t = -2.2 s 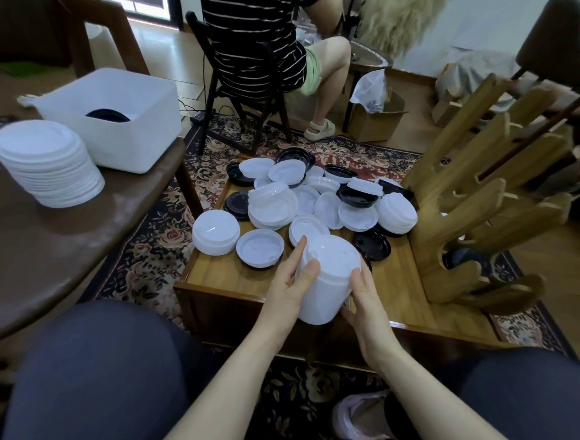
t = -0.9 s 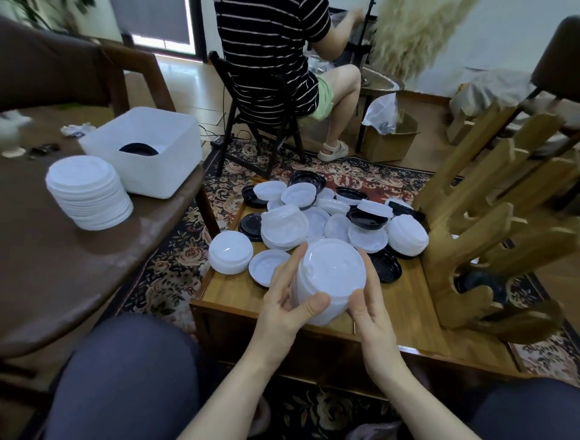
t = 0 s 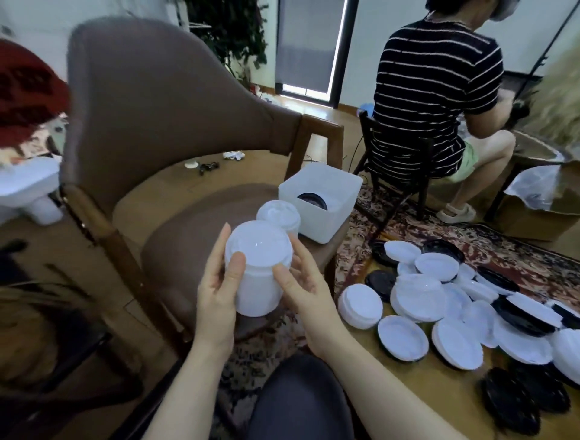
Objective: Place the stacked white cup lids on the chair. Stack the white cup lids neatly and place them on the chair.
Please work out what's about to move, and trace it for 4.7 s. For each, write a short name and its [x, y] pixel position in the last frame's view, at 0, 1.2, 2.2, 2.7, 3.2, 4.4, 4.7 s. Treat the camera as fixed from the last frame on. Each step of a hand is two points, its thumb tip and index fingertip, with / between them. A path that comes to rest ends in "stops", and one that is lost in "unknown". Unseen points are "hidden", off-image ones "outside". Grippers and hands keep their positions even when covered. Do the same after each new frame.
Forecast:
tall stack of white cup lids: [258, 268] [231, 246] [232, 264] stops
white cup lid growing into a short stack: [402, 337] [402, 337] [405, 334] [424, 328] [450, 344] [433, 337] [442, 342]
white cup lid: [458, 343] [458, 343] [458, 343] [458, 343] hidden [499, 334] [476, 342]
left hand: [246, 248]/[228, 225] [212, 240]/[197, 217] [419, 355]/[409, 338] [439, 323]/[442, 333] [442, 321]/[447, 327] [429, 317]/[429, 319] [442, 320]/[447, 324]
right hand: [269, 268]/[281, 235] [269, 258]/[284, 223] [463, 391]/[450, 372] [466, 372]/[465, 344] [470, 358]/[470, 347] [532, 346]/[520, 341] [505, 353]/[490, 338]

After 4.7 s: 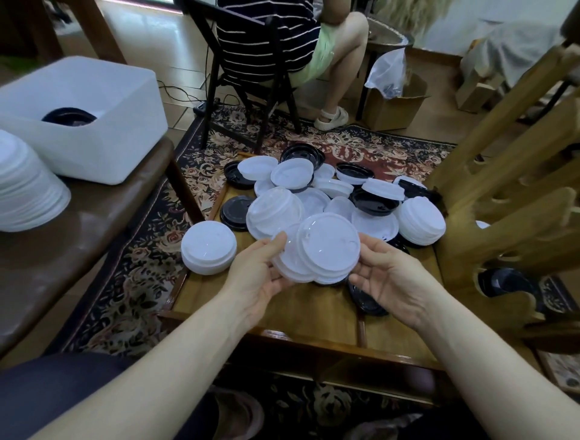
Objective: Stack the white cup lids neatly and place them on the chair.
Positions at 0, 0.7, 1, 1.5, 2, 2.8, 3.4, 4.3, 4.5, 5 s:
white cup lid growing into a short stack: [295, 258] [308, 263] [314, 259] [316, 260] [314, 261] [239, 226] [223, 221] [296, 240] [301, 241] [307, 244]
white cup lid: [328, 244] [326, 248] [321, 248] [320, 253] [315, 256] hidden hidden hidden hidden hidden
white cup lid: [274, 208] [274, 208] [274, 208] [274, 208] [274, 208] [274, 208] [279, 205] [310, 232] [312, 234] [311, 243]
left hand: [287, 234]/[293, 236] [290, 238]/[302, 237] [292, 237]/[307, 237] [304, 237]/[310, 239] [303, 247]/[309, 240] [232, 221]/[222, 199] [218, 219]/[206, 198] [278, 213]/[292, 208] [285, 216]/[294, 207] [303, 235]/[297, 208]
right hand: [352, 246]/[339, 235] [343, 241]/[339, 244] [340, 240]/[336, 250] [339, 242]/[338, 248] [334, 248]/[329, 251] [300, 221]/[305, 198] [266, 212]/[279, 183] [299, 255]/[317, 210] [296, 256]/[321, 210] [296, 268]/[321, 218]

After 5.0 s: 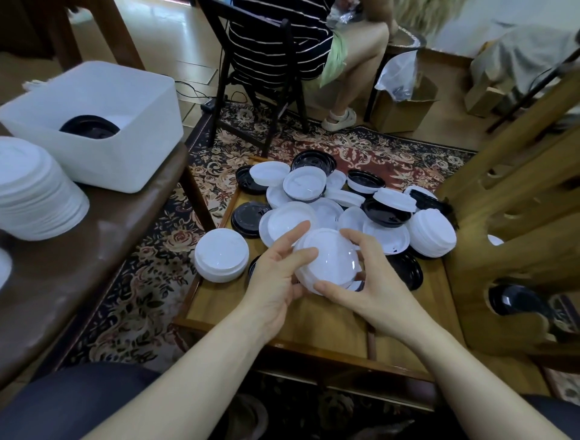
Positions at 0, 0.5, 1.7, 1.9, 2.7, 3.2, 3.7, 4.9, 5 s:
white cup lid growing into a short stack: [325, 261] [284, 254] [314, 274] [345, 305] [325, 280] [331, 277] [328, 275] [281, 252] [284, 253]
white cup lid: [336, 273] [336, 271] [359, 267] [361, 291] [343, 272] [335, 269] [331, 269] hidden hidden
white cup lid: [292, 220] [292, 220] [292, 220] [292, 220] [292, 220] [292, 220] [292, 220] [320, 239] [328, 246]
left hand: [320, 251]/[314, 222] [274, 245]/[269, 221] [310, 251]/[315, 239] [345, 271]/[348, 266] [298, 236]/[319, 242] [326, 255]/[323, 237] [318, 253]/[318, 237] [273, 240]/[267, 219] [275, 241]/[270, 220]
right hand: [313, 284]/[338, 233] [331, 297]/[334, 256] [377, 233]/[363, 236] [360, 245]/[350, 252] [342, 306]/[331, 235] [335, 304]/[330, 235] [327, 302]/[332, 237] [333, 266]/[334, 264] [342, 275]/[346, 271]

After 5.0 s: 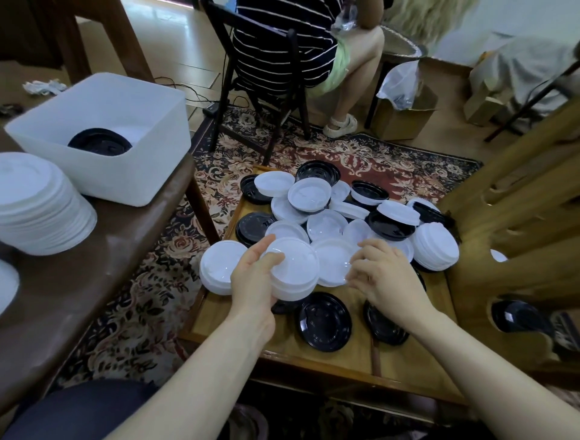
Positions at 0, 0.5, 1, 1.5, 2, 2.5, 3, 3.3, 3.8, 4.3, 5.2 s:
white cup lid growing into a short stack: [292, 269] [305, 276] [319, 284] [330, 286] [336, 278] [334, 276] [321, 272] [293, 260] [294, 263] [315, 277] [329, 294]
white cup lid: [334, 260] [371, 249] [340, 258] [344, 275] [343, 270] [336, 270] hidden hidden hidden hidden hidden
white cup lid: hidden [342, 282] [342, 282] [342, 282] [342, 282] [342, 282] [342, 282] [342, 282] [339, 273] [384, 256] [363, 286]
left hand: [283, 256]/[278, 235] [296, 261]/[293, 241] [310, 251]/[310, 246] [322, 261]/[320, 248] [316, 246]/[334, 248] [324, 262]/[322, 240] [317, 262]/[312, 234] [291, 251]/[281, 226] [290, 254]/[281, 228] [310, 261]/[304, 239] [331, 271]/[329, 253]
right hand: [348, 290]/[352, 286] [396, 248]/[389, 249] [356, 284]/[352, 241] [340, 311]/[345, 234] [324, 295]/[348, 235] [326, 311]/[344, 240] [324, 305]/[345, 241] [333, 304]/[337, 263] [345, 286]/[344, 282] [404, 232]/[392, 233] [353, 252]/[354, 254]

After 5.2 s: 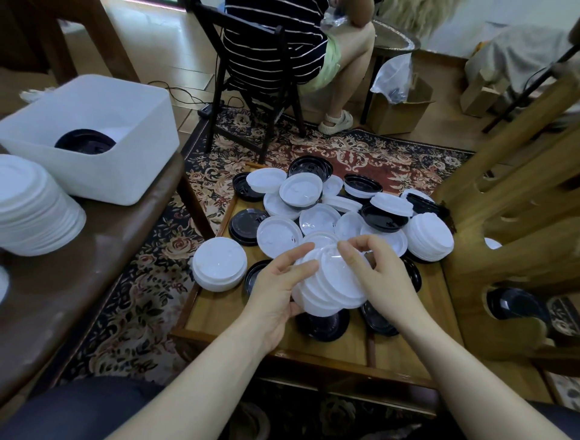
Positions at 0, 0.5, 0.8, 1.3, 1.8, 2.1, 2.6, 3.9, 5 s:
white cup lid growing into a short stack: [318, 286] [315, 274] [318, 274] [320, 270] [297, 259] [272, 252] [277, 255] [291, 264] [302, 268]
white cup lid: [344, 274] [326, 262] [323, 267] [324, 262] hidden hidden hidden hidden hidden
white cup lid: hidden hidden hidden hidden [324, 257] [324, 257] [320, 258] [332, 266] [315, 243]
left hand: [319, 263]/[317, 245] [299, 241]/[311, 240] [312, 252]/[310, 237] [304, 253]/[308, 236] [297, 250]/[289, 222] [271, 241]/[257, 217] [276, 244]/[263, 221] [291, 251]/[280, 227] [286, 235]/[292, 228]
right hand: [340, 242]/[342, 245] [324, 288]/[324, 234] [325, 296]/[316, 242] [316, 301]/[318, 235] [311, 297]/[321, 232] [329, 293]/[321, 265] [346, 287]/[334, 275] [336, 281]/[344, 281] [328, 275]/[334, 231]

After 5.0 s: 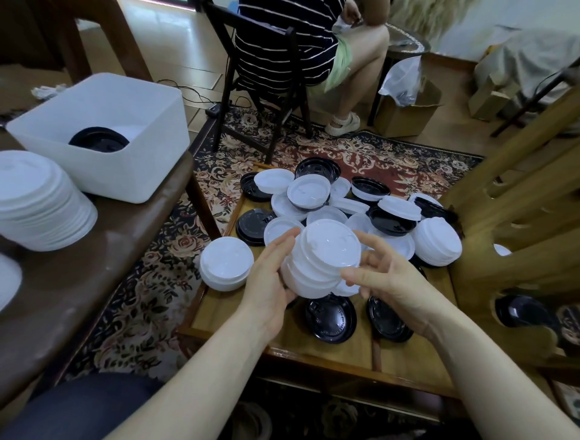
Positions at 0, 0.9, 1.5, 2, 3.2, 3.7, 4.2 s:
white cup lid growing into a short stack: [311, 269] [325, 263] [297, 249] [297, 252] [323, 280] [327, 284] [334, 291]
white cup lid: [346, 288] [346, 288] [346, 288] [344, 272] [350, 251] [354, 253] [355, 260]
left hand: [295, 236]/[301, 229] [315, 248]/[311, 226] [292, 239]/[280, 214] [292, 241]/[281, 218] [329, 262]/[320, 239] [337, 268]/[326, 241] [351, 280]/[337, 250]
right hand: [337, 278]/[343, 233] [317, 291]/[340, 234] [348, 285]/[349, 246] [344, 276]/[351, 281] [373, 237]/[362, 262] [387, 223]/[370, 244] [335, 259]/[349, 243]

